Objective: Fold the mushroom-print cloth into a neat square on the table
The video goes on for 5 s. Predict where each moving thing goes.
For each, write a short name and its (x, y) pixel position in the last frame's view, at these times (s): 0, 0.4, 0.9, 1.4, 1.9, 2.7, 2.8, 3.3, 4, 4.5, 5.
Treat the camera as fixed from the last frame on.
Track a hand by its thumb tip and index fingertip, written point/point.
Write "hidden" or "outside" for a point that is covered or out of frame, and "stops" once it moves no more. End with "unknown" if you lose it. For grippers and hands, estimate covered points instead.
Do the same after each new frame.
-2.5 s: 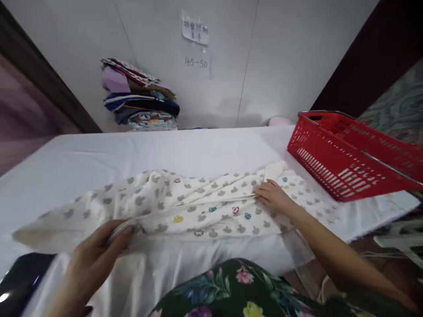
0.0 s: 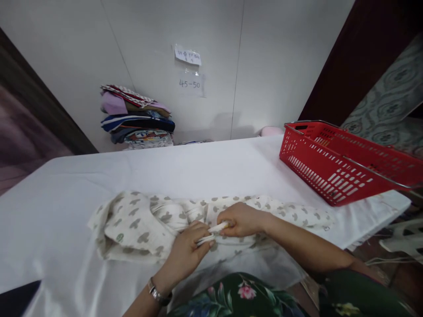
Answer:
white mushroom-print cloth: (195, 216) (202, 223) (204, 222) (209, 231) (219, 244) (213, 248) (213, 248) (214, 241) (205, 229) (200, 225) (206, 226)
left hand: (213, 240)/(210, 250) (203, 238)/(200, 249) (204, 242)/(199, 253) (202, 226)/(203, 224) (227, 216)/(226, 214) (225, 216)/(223, 216) (225, 216)/(221, 214) (222, 210)/(221, 215) (210, 202)/(206, 207) (204, 196)/(200, 202) (207, 197)/(205, 202)
right hand: (223, 235)/(219, 229) (251, 214)/(252, 209) (255, 192)/(258, 190) (249, 195)/(246, 186) (237, 206)/(233, 197) (237, 216)/(230, 209) (237, 216)/(229, 208) (238, 214)/(228, 199) (299, 209)/(292, 207) (309, 199)/(307, 200) (299, 196)/(298, 193)

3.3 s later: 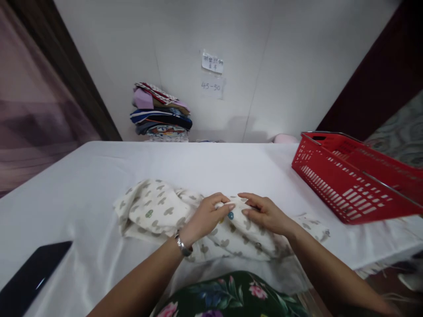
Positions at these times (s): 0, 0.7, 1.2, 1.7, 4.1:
white mushroom-print cloth: (221, 232) (213, 222) (209, 217) (213, 220) (199, 213)
left hand: (232, 205)/(230, 210) (222, 196)/(217, 201) (217, 189)/(212, 195) (219, 191)/(216, 196) (123, 188)/(123, 200)
right hand: (246, 212)/(237, 196) (308, 219)/(301, 216) (319, 211)/(317, 211) (309, 206)/(309, 203) (250, 178)/(252, 181)

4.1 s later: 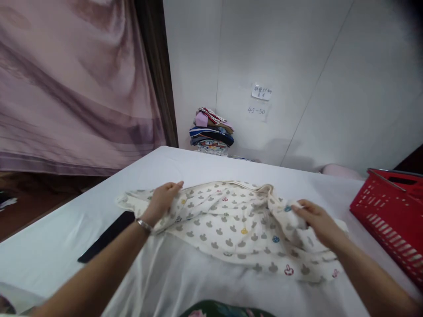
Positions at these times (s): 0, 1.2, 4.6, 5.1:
white mushroom-print cloth: (235, 225) (239, 225) (247, 201) (251, 137)
left hand: (183, 184)/(180, 193) (228, 261)/(235, 258) unknown
right hand: (293, 206)/(295, 210) (235, 254)/(237, 259) (336, 138)/(334, 141) (348, 126)/(347, 121)

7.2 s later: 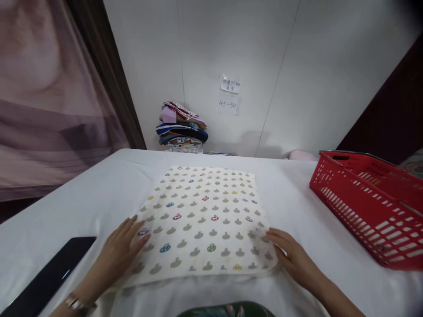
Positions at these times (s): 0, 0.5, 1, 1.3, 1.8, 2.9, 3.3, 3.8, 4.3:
left hand: (139, 245)/(145, 237) (134, 253)/(145, 242) (156, 224)/(159, 216) (155, 228)/(159, 219) (157, 225)/(157, 215) (154, 230)/(157, 219) (152, 231)/(158, 220) (156, 224)/(158, 212) (163, 188)/(161, 190)
right hand: (275, 248)/(264, 237) (246, 232)/(246, 215) (258, 180)/(257, 177) (252, 175)/(254, 172) (237, 189)/(233, 189) (244, 181)/(240, 179) (246, 175)/(246, 175) (250, 176)/(251, 175) unknown

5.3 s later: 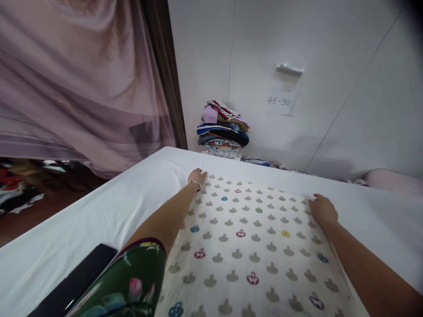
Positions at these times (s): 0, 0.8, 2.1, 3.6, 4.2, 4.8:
white mushroom-print cloth: (245, 247) (240, 247) (232, 249) (255, 253) (254, 260) (254, 259)
left hand: (207, 173)/(203, 172) (211, 189)/(207, 180) outside outside outside/(118, 311) outside/(117, 311)
right hand: (312, 200)/(314, 196) (294, 209)/(298, 201) outside outside outside outside

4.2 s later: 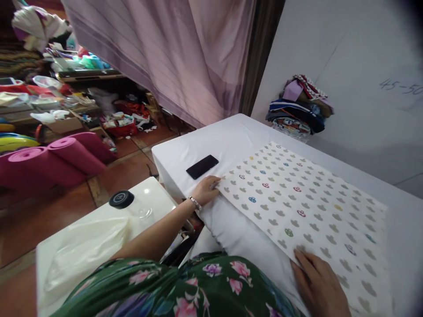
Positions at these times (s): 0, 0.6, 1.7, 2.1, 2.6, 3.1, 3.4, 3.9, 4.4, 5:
white mushroom-print cloth: (301, 201) (300, 201) (295, 199) (292, 196) (292, 196) (292, 196) (292, 196) (285, 198) (283, 199) (282, 201)
left hand: (214, 190)/(221, 181) (215, 186)/(219, 181) (220, 177)/(226, 175) (239, 183)/(238, 170) (260, 170)/(260, 160) (285, 156)/(282, 148) (285, 151)/(280, 144) stops
right hand: (296, 268)/(293, 249) (297, 269)/(297, 248) (315, 254)/(306, 241) (306, 239)/(310, 223) (331, 211)/(342, 206) (326, 178)/(335, 175) (337, 179)/(346, 180) (383, 202)/(382, 204) (387, 203)/(385, 204) (365, 190)/(376, 186)

